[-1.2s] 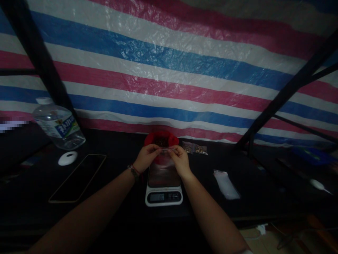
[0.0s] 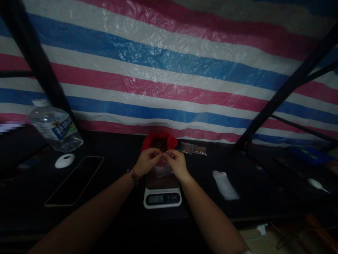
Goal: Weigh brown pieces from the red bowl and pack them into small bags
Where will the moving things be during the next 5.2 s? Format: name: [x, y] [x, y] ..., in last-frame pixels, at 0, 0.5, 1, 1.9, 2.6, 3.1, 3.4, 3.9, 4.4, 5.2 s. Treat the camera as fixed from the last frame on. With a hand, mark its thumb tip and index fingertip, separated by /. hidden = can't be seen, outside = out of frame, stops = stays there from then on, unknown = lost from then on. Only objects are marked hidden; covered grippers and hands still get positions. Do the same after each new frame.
small clear zip bag: [163, 165] [165, 162] [168, 158] [220, 178] hidden hidden hidden hidden hidden hidden
small clear zip bag: [187, 148] [187, 148] [187, 148] [187, 148] [186, 149] [188, 140] [164, 149] [160, 151] [158, 146] [158, 149]
left hand: [162, 155]/[162, 157] [162, 153]/[162, 154] [162, 154]/[164, 156] [161, 155]/[159, 160] [159, 154]/[159, 157] [152, 147]/[154, 148] [158, 151]/[158, 150] [159, 151]/[158, 154] [160, 152]/[161, 153] [161, 155]/[161, 158]
right hand: [164, 155]/[164, 155] [169, 151]/[169, 153] [175, 147]/[172, 149] [217, 184]/[224, 170] [188, 156]/[187, 147] [194, 139]/[191, 141] [171, 141]/[168, 144] [162, 157]/[161, 150] [161, 157]/[158, 149] [164, 155]/[161, 156]

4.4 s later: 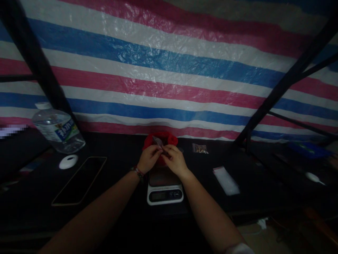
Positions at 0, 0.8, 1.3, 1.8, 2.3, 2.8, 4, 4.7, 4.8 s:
small clear zip bag: [159, 144] [160, 148] [162, 151] [161, 150] [161, 147] stops
left hand: [161, 151]/[162, 152] [162, 153]/[162, 156] [160, 155]/[159, 158] [155, 151]/[157, 153] [153, 144]/[154, 144] [157, 149]/[158, 141] [158, 150]/[161, 150] [160, 149]/[162, 145] [160, 149]/[162, 147]
right hand: [163, 155]/[159, 148] [165, 154]/[162, 155] [169, 153]/[169, 156] unknown

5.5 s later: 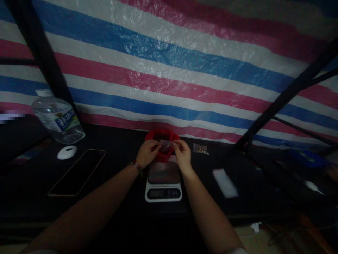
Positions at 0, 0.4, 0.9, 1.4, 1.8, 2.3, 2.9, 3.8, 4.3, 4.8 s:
small clear zip bag: [166, 145] [167, 142] [166, 141] [166, 143] [166, 148] [166, 143] [183, 143] [225, 181] hidden hidden
small clear zip bag: [201, 149] [201, 149] [201, 149] [201, 149] [201, 149] [201, 149] [201, 149] [201, 149] [198, 140] [160, 143]
left hand: [161, 146]/[162, 146] [161, 145]/[161, 141] [161, 146]/[161, 140] [161, 145]/[159, 137] [160, 143]/[161, 142] [161, 145]/[161, 149] [161, 147]/[164, 144] [158, 147]/[160, 142] [156, 146]/[159, 143] [156, 142]/[156, 146]
right hand: [174, 144]/[174, 142] [173, 145]/[171, 143] [171, 145]/[171, 145] [175, 143]/[175, 143] [176, 142]/[174, 144] [176, 142]/[175, 142] [191, 146]/[192, 146] [221, 162]/[215, 159] [197, 141]/[195, 140] [164, 142]/[164, 139]

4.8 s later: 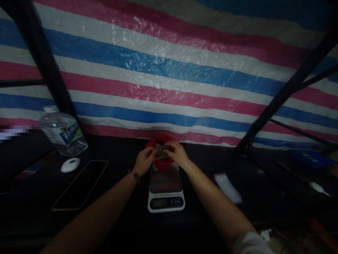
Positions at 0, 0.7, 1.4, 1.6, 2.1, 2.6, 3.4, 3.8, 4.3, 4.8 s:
small clear zip bag: [161, 151] [161, 152] [164, 155] [164, 157] [163, 153] [164, 149] [165, 152] [162, 153] [165, 152] [166, 152]
left hand: [157, 151]/[157, 154] [164, 157]/[163, 159] [161, 160]/[161, 164] [158, 158]/[160, 162] [154, 150]/[154, 152] [158, 151]/[158, 150] [167, 161]/[160, 144] [165, 161]/[160, 144] [165, 159]/[162, 146] [165, 159]/[163, 146]
right hand: [165, 150]/[164, 147] [163, 161]/[160, 156] [171, 159]/[172, 163] [169, 159]/[168, 163] [171, 153]/[172, 146] [171, 153]/[173, 145] [171, 153]/[172, 152] [167, 157]/[165, 155] [173, 154]/[171, 153] [169, 156]/[170, 156]

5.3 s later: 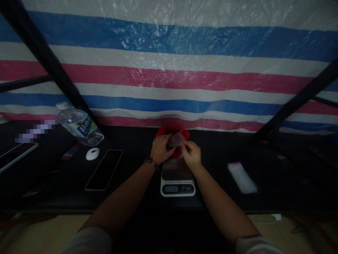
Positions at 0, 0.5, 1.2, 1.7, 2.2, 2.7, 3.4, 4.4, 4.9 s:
small clear zip bag: [176, 140] [179, 137] [179, 140] [176, 143] [213, 148] [237, 171] [236, 169] hidden hidden
stack of empty zip bags: [242, 178] [242, 178] [242, 178] [242, 178] [242, 178] [242, 178] [242, 178] [230, 165] [182, 161]
left hand: [175, 148]/[172, 135] [175, 149]/[168, 132] [158, 145]/[159, 145] [159, 154]/[160, 154] [162, 151]/[171, 151] [170, 142]/[173, 140] [166, 144]/[167, 144] [193, 170]/[196, 155] [175, 157]/[173, 142]
right hand: [182, 144]/[180, 146] [185, 143]/[182, 143] [187, 142]/[183, 139] [187, 146]/[182, 142] [222, 155]/[219, 150] [248, 175]/[244, 169] [238, 174]/[239, 161] [230, 169]/[222, 160] [186, 171]/[183, 150]

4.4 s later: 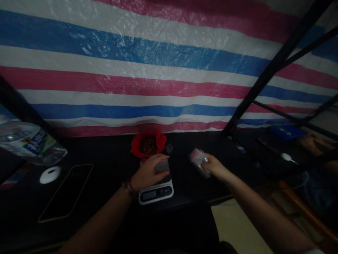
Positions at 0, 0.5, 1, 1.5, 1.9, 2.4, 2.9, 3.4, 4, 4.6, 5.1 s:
stack of empty zip bags: [200, 162] [155, 166] [154, 169] [155, 167] [158, 143] [159, 161] [163, 175] [162, 182] [166, 182] [193, 160] [195, 159]
left hand: [168, 173]/[170, 158] [151, 163]/[148, 148] [146, 176]/[147, 157] [150, 167]/[151, 163] [156, 144]/[155, 144] [155, 157]/[155, 159] [157, 164]/[155, 167] [158, 168]/[156, 174] [165, 170]/[161, 176] [141, 147]/[142, 146] [147, 148]/[147, 147]
right hand: [201, 166]/[195, 159] [162, 175]/[157, 155] [158, 177]/[161, 152] [163, 167]/[156, 166] [164, 145]/[163, 144] [160, 156]/[160, 157] [156, 160]/[164, 165] [158, 165]/[161, 172] [166, 171]/[167, 174] [195, 153]/[196, 155] [167, 150]/[166, 143]

